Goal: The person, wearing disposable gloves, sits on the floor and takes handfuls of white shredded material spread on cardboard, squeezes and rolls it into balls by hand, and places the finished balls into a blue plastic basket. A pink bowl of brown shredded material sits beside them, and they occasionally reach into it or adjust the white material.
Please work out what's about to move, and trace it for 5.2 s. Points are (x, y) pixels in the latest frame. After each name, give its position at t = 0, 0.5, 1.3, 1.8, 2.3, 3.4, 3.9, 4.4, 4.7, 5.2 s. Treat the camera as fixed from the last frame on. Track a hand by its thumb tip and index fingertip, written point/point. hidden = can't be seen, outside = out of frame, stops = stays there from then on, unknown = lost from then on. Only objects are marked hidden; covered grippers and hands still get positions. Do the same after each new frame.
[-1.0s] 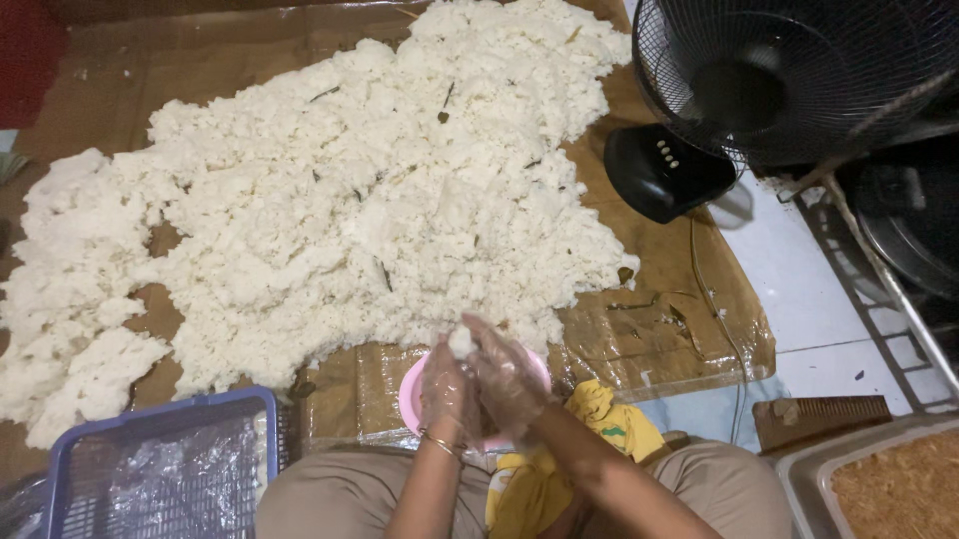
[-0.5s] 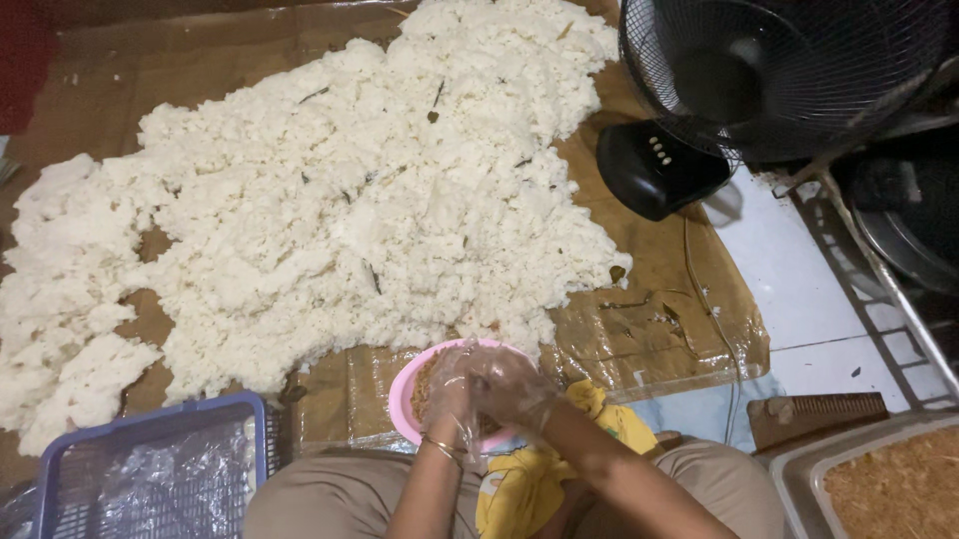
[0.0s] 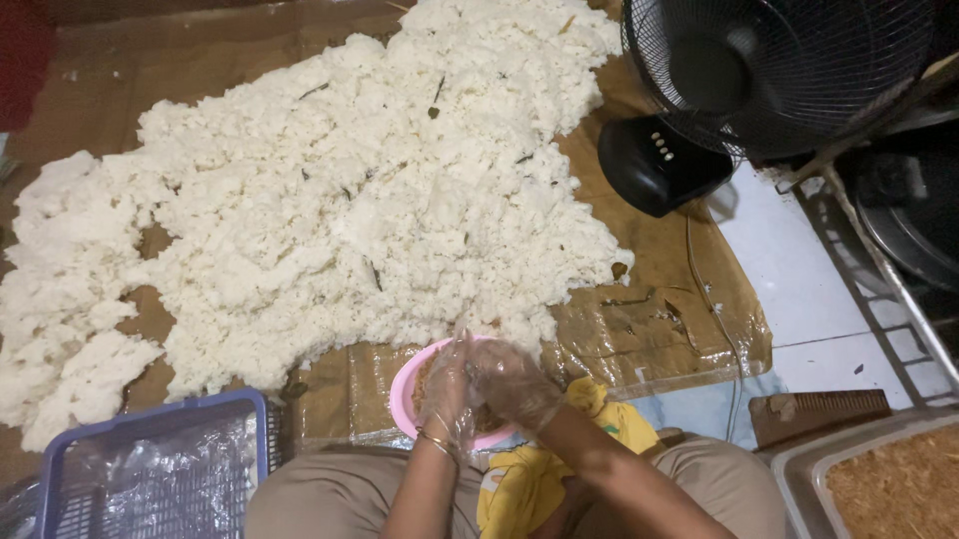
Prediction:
white rice ball: hidden hidden hidden hidden hidden (436, 372) (456, 375) (451, 362) (457, 365) (468, 369)
left hand: (464, 331)/(470, 337) (442, 336)/(467, 344) outside (180, 516)/(160, 536) (381, 345)/(399, 337) (417, 347)/(420, 340) (441, 361)/(452, 348) (434, 353)/(443, 341) (436, 348)/(457, 347) (451, 343)/(465, 347)
right hand: (481, 374)/(469, 354) (479, 367)/(471, 352) (566, 337)/(566, 317) (540, 324)/(543, 309) (525, 305)/(532, 316) (441, 390)/(442, 372) (470, 365)/(472, 366) (480, 354)/(484, 361) (430, 388)/(450, 346) (468, 331)/(473, 308)

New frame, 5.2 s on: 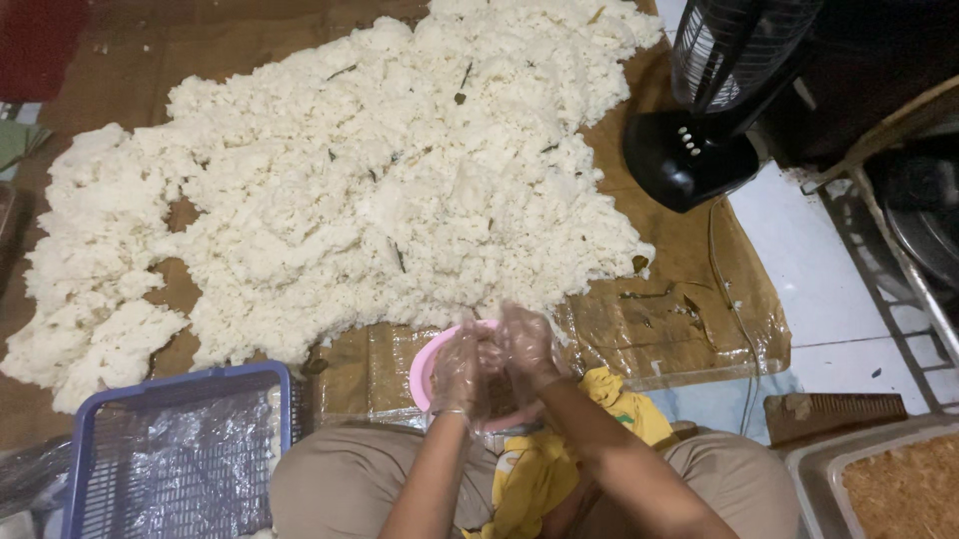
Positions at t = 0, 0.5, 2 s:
left hand: (472, 326)/(485, 331) (473, 320)/(476, 323) outside
right hand: (492, 314)/(497, 292) (490, 382)/(476, 365) (575, 347)/(556, 313)

